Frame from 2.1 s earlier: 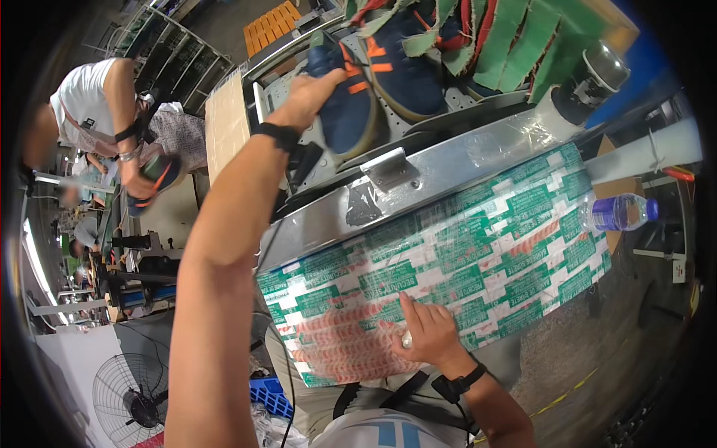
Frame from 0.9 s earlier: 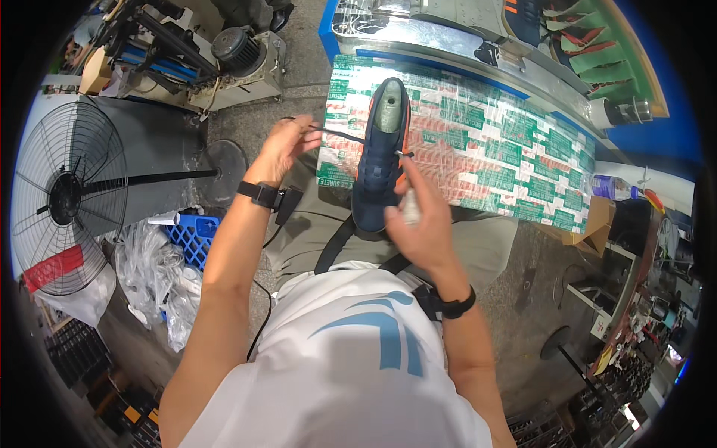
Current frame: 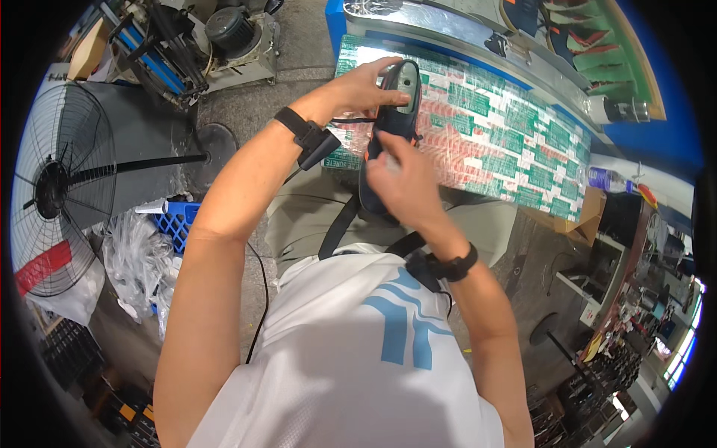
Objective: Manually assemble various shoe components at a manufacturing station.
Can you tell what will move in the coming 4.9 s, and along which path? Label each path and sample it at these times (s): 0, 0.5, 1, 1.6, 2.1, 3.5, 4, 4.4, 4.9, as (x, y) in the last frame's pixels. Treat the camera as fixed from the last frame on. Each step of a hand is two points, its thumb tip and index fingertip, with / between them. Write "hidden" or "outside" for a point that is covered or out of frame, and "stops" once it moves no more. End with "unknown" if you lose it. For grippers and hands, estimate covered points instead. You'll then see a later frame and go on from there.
navy sneaker with orange stripes: (390, 137) (389, 142) (395, 153) (396, 157) (394, 157) (396, 151) (395, 152) (380, 145) (362, 78)
lace hook tool with whitish handle: (388, 162) (411, 188) (426, 234) (438, 252) (423, 227) (392, 221) (363, 222) (430, 189) (446, 161)
left hand: (409, 102)/(399, 62) (429, 109)/(396, 61) (422, 117)/(406, 74) (421, 116)/(404, 74) (418, 114)/(402, 74) (425, 116)/(404, 74) (423, 116)/(403, 75) (373, 94)/(361, 93) (360, 81)/(346, 67)
right hand: (368, 168)/(379, 141) (393, 185)/(415, 138) (412, 236)/(427, 180) (428, 253)/(437, 200) (413, 226)/(427, 176) (382, 218)/(396, 162) (353, 220)/(359, 171) (414, 188)/(441, 149) (435, 156)/(463, 125)

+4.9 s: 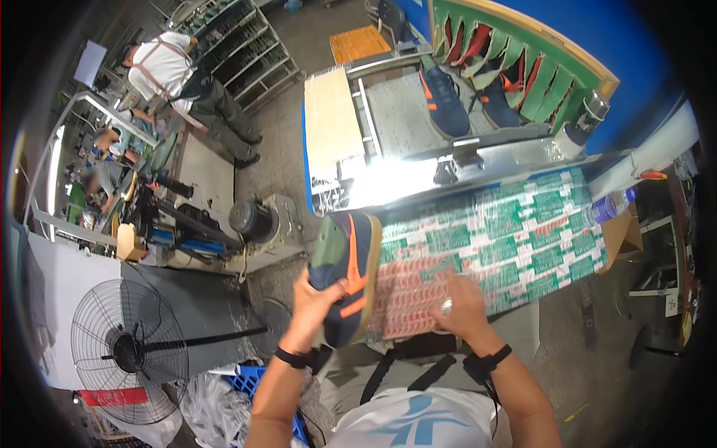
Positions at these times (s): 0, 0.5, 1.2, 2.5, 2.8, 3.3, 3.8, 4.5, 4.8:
navy sneaker with orange stripes: (345, 278) (336, 140) (322, 137) (322, 137) (322, 137) (322, 137) (322, 137) (322, 137) hidden
navy sneaker with orange stripes: (444, 101) (444, 101) (420, 106) (408, 298) (410, 295) (398, 302) (397, 300) (397, 278) (400, 288)
lace hook tool with whitish handle: (446, 305) (453, 302) (433, 305) (444, 306) (470, 308) (437, 324) (438, 325) (400, 328) (423, 350)
left hand: (345, 279)/(334, 267) (324, 146)/(314, 125) (420, 87)/(412, 96) (390, 286)/(385, 257) (391, 283)/(389, 269) (402, 290)/(399, 283) (348, 259)/(357, 251) (396, 252)/(379, 227) (401, 253)/(386, 228)
right hand: (437, 303)/(448, 267) (448, 300)/(461, 266) (424, 298)/(437, 265) (431, 306)/(459, 274) (457, 304)/(476, 278) (422, 328)/(429, 287) (422, 331)/(429, 289) (386, 329)/(391, 295) (408, 355)/(408, 315)

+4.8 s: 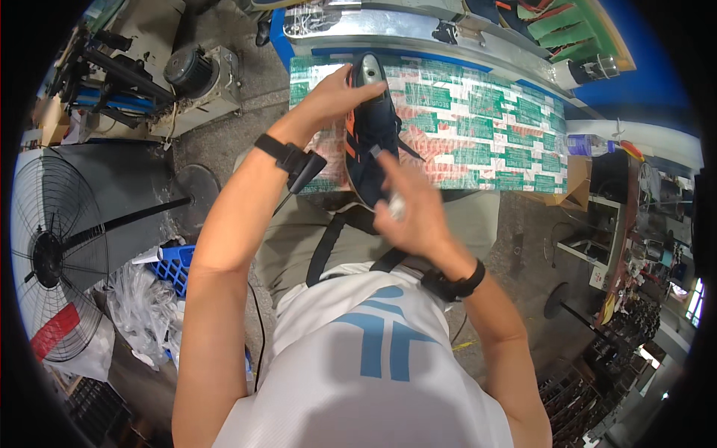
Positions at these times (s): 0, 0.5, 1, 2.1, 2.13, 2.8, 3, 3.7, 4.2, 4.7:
navy sneaker with orange stripes: (371, 132) (371, 138) (371, 134) (367, 140) (368, 138) (335, 131) (324, 120) (313, 49) outside outside
navy sneaker with orange stripes: (482, 9) (482, 9) (482, 9) (482, 9) (482, 9) (482, 9) (482, 9) (482, 9) (482, 9) (460, 7)
lace hook tool with whitish handle: (395, 205) (442, 232) (383, 194) (401, 186) (402, 185) (411, 155) (370, 152) (435, 150) (425, 150) (431, 158)
left hand: (382, 93)/(362, 71) (387, 90)/(363, 69) (385, 92)/(360, 69) (387, 90)/(359, 65) (388, 90)/(360, 65) (368, 85)/(341, 63) (329, 75)/(335, 81) (341, 31)/(325, 15) outside outside
right hand: (377, 208)/(384, 159) (431, 231)/(434, 176) (372, 193)/(378, 139) (387, 182)/(400, 134) (388, 182)/(401, 134) (406, 150)/(425, 133) (360, 156)/(365, 139) (428, 141)/(439, 123) (419, 143)/(427, 123) (425, 152)/(431, 132)

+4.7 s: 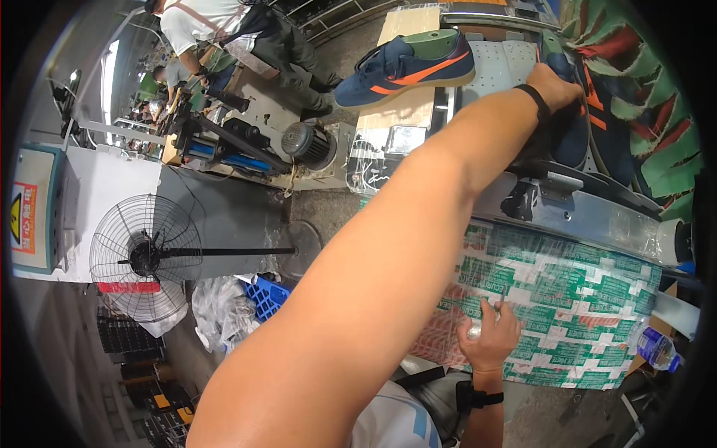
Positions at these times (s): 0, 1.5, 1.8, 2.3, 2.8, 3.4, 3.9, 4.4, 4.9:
navy sneaker with orange stripes: (566, 118) (391, 310) (399, 316) (401, 309) (400, 318) (398, 318) (400, 315) (396, 319) (396, 324)
lace hook tool with whitish handle: (474, 330) (429, 366) (386, 362) (354, 351) (399, 365) (387, 386) (373, 357) (403, 373) (401, 390)
left hand: (584, 99)/(560, 93) (369, 267)/(374, 261) (419, 266)/(421, 233) (430, 274)/(446, 224) (450, 284)/(451, 225) (449, 275)/(445, 220) (451, 276)/(441, 217) (452, 274)/(444, 218) (451, 275)/(444, 222)
right hand: (473, 321)/(486, 302) (419, 367)/(450, 341) (379, 352)/(397, 322) (346, 346)/(373, 317) (391, 357)/(418, 327) (381, 379)/(398, 347) (363, 354)/(390, 324) (395, 363)/(418, 331) (396, 380)/(418, 349)

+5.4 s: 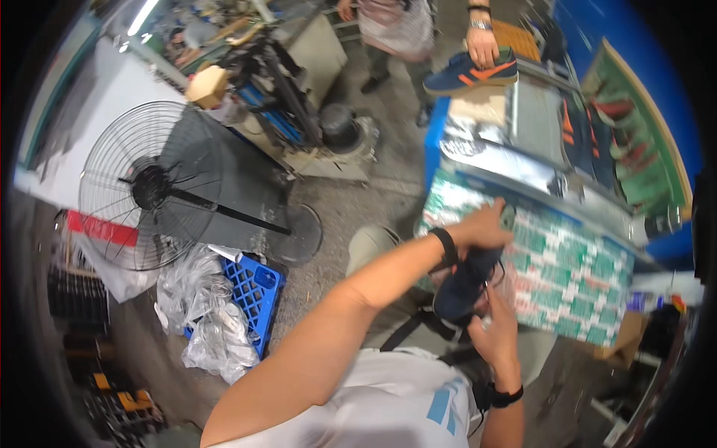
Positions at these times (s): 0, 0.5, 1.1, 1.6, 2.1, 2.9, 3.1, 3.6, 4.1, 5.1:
navy sneaker with orange stripes: (473, 271) (468, 257) (452, 213) (483, 86) (493, 78) (493, 78) (493, 78) (493, 78) hidden hidden
navy sneaker with orange stripes: (575, 134) (575, 134) (575, 134) (575, 134) (564, 133) (573, 115) (576, 120) (481, 258) stops
lace hook tool with whitish handle: (485, 321) (494, 306) (502, 291) (496, 290) (495, 290) (492, 290) (492, 286) (523, 288) (492, 309) (451, 332)
left hand: (506, 238)/(495, 201) (488, 260)/(475, 211) (447, 204)/(444, 194) (472, 79)/(476, 58) (575, 123)/(550, 113) (568, 97)/(563, 107) (556, 102)/(547, 105) (472, 267)/(466, 237) (469, 268)/(465, 259) (498, 231)/(498, 193)
right hand: (472, 320)/(488, 285) (477, 289)/(487, 268) (502, 284)/(513, 269) (496, 285)/(506, 269) (490, 283)/(500, 265) (489, 285)/(502, 265) (492, 279)/(503, 263) (513, 283)/(534, 265) (478, 310)/(510, 274) (437, 333)/(460, 295)

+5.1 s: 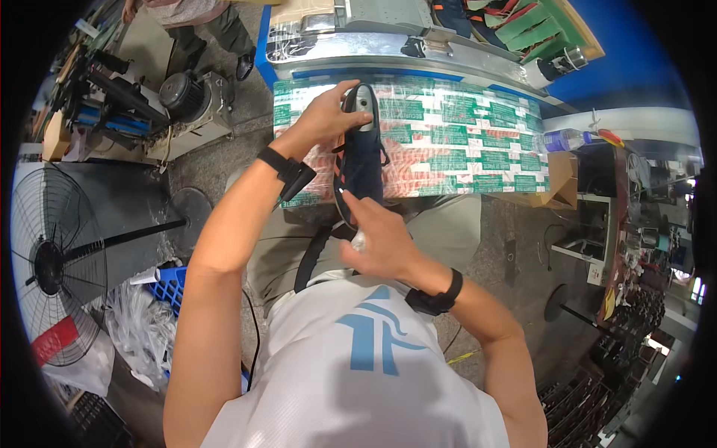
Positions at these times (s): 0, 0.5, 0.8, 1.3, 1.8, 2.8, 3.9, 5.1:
navy sneaker with orange stripes: (361, 155) (357, 166) (360, 166) (361, 171) (357, 168) (362, 170) (356, 165) outside
lace hook tool with whitish handle: (358, 240) (388, 242) (391, 202) (413, 239) (446, 252) (400, 245) (394, 226) (411, 169)
left hand: (368, 117)/(356, 81) (376, 124)/(362, 91) (392, 123)/(362, 93) (386, 127)/(362, 96) (365, 121)/(358, 103) (385, 125)/(359, 96) (378, 123)/(360, 97) outside
right hand: (343, 247)/(349, 197) (372, 249)/(369, 199) (378, 200)/(389, 156) (404, 241)/(403, 190) (431, 261)/(425, 210) (390, 244)/(397, 190) (372, 235)/(383, 182) (409, 164)/(413, 142)

